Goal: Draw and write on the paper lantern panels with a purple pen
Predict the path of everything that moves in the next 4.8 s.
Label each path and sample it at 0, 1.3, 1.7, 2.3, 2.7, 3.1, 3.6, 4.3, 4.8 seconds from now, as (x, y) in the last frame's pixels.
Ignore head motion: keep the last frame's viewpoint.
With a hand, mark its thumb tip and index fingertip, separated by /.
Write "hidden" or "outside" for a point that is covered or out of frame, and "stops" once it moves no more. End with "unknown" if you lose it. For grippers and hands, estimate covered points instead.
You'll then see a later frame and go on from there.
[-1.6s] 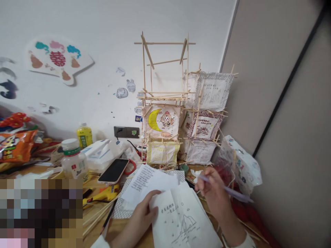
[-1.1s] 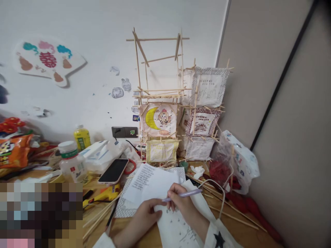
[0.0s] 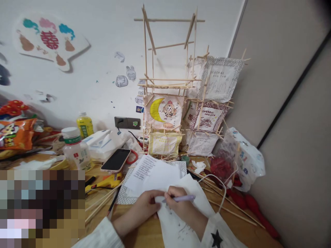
purple pen: (180, 198) (180, 197) (181, 195) (187, 192) (204, 177) (203, 178) (202, 180) (186, 200) (184, 201)
white paper with mountain drawing: (180, 220) (180, 221) (180, 222) (181, 219) (182, 206) (178, 201) (179, 199) (179, 210) (176, 213)
left hand: (159, 208)/(170, 200) (158, 208)/(170, 200) (158, 207)/(170, 199) (160, 206)/(168, 195) (156, 194)/(162, 184) (156, 187)/(154, 172) (160, 189)/(160, 187) (164, 200)/(164, 201) (161, 201)/(164, 202)
right hand: (165, 195)/(171, 202) (165, 195)/(171, 203) (166, 195)/(172, 203) (171, 185)/(173, 192) (196, 165)/(193, 166) (192, 166)/(188, 169) (191, 170)/(190, 166) (167, 193)/(164, 193) (167, 194)/(171, 204)

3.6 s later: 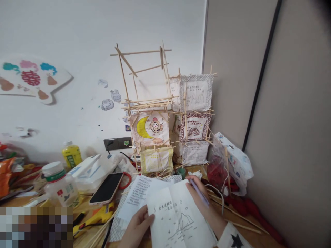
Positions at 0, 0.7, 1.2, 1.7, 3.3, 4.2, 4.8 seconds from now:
purple pen: (200, 193) (185, 221) (183, 223) (183, 226) (182, 225) (182, 222) (181, 225)
white paper with mountain drawing: (179, 220) (179, 234) (177, 239) stops
left hand: (156, 214)/(158, 211) (162, 226)/(163, 227) (160, 228)/(163, 228) (159, 229)/(163, 228) (160, 228)/(163, 230) (157, 232)/(163, 223) (157, 231)/(162, 225)
right hand: (188, 184)/(186, 180) (165, 217)/(161, 217) (164, 218)/(171, 229) (164, 219)/(172, 228) (165, 222)/(172, 229) stops

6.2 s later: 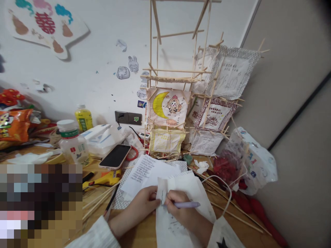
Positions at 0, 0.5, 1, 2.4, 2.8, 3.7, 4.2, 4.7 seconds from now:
purple pen: (183, 205) (186, 204) (184, 206) (183, 206) (184, 207) (190, 203) (185, 205) (184, 206)
white paper with mountain drawing: (178, 214) (178, 213) (179, 213) (179, 215) (179, 215) (180, 211) (180, 208) (181, 208)
left hand: (159, 204)/(163, 200) (160, 206)/(166, 201) (158, 209)/(166, 204) (157, 208)/(164, 204) (157, 208)/(165, 204) (160, 213)/(167, 204) (159, 212)/(167, 206) (159, 210)/(166, 203)
right hand: (166, 201)/(173, 208) (169, 199)/(171, 209) (167, 201)/(173, 209) (166, 204)/(173, 210) (167, 205)/(172, 212) (173, 196)/(175, 206) (168, 200)/(172, 208) (167, 200)/(173, 207)

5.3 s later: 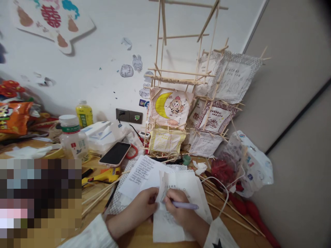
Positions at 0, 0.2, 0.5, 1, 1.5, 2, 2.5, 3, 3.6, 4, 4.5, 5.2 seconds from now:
purple pen: (182, 205) (181, 204) (181, 205) (181, 207) (180, 209) (195, 202) (183, 201) (181, 204) (181, 204) (181, 204) (181, 204) (190, 201)
white paper with mountain drawing: (178, 207) (178, 206) (178, 207) (179, 207) (178, 207) (174, 199) (178, 203) (178, 203) (178, 202) (179, 202) (179, 202) (177, 196)
left hand: (157, 208)/(162, 203) (156, 208)/(163, 203) (156, 208)/(164, 203) (156, 208)/(163, 203) (158, 208)/(164, 203) (156, 200)/(158, 197) (156, 206)/(161, 201) (155, 206)/(162, 201) (155, 206)/(160, 202) (155, 206)/(161, 202) (155, 207)/(161, 202) (157, 199)/(160, 196)
right hand: (165, 199)/(170, 207) (165, 199)/(171, 206) (165, 199)/(170, 207) (165, 203)/(169, 209) (165, 202)/(169, 209) (175, 188)/(174, 190) (167, 195)/(172, 204) (165, 198)/(172, 205) (165, 199)/(171, 206) (165, 200)/(172, 205) (165, 201)/(171, 208) (171, 193)/(175, 204)

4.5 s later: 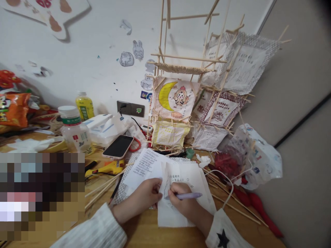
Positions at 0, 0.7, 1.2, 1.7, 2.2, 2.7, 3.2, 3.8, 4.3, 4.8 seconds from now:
purple pen: (185, 196) (194, 193) (188, 196) (186, 198) (185, 199) (186, 200) (186, 200) (193, 196) (187, 196) (186, 199)
left hand: (160, 198)/(165, 194) (161, 191)/(164, 188) (162, 200)/(169, 191) (159, 201)/(168, 193) (159, 200)/(168, 195) (159, 201)/(168, 195) (159, 201)/(166, 196) (161, 205)/(168, 198) (161, 201)/(168, 195) (160, 201)/(168, 196)
right hand: (169, 193)/(176, 200) (175, 185)/(179, 196) (171, 190)/(178, 198) (170, 193)/(175, 200) (170, 193)/(176, 200) (170, 194)/(176, 201) (170, 196)/(177, 202) (176, 188)/(180, 197) (171, 192)/(177, 200) (170, 194)/(176, 202)

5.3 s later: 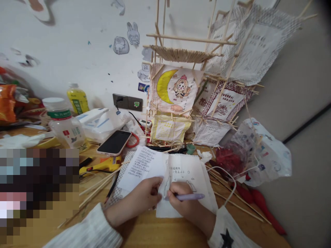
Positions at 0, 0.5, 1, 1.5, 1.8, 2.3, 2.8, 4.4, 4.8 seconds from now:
purple pen: (186, 197) (186, 198) (185, 197) (196, 187) (214, 176) (193, 173) hidden (222, 172) (221, 167)
white paper with mountain drawing: (185, 186) (185, 186) (185, 186) (183, 187) (185, 188) (184, 186) (182, 180) (184, 174) (197, 187)
left hand: (159, 199)/(166, 194) (158, 199)/(166, 194) (158, 199)/(167, 194) (164, 196)/(167, 190) (169, 190)/(160, 194) (176, 172)/(172, 173) (170, 161)/(169, 162) (171, 169)/(168, 168) (179, 181)/(177, 180)
right hand: (169, 193)/(175, 201) (169, 195)/(174, 202) (168, 195)/(176, 202) (176, 180)/(179, 187) (197, 160)/(195, 159) (189, 165)/(186, 156) unknown

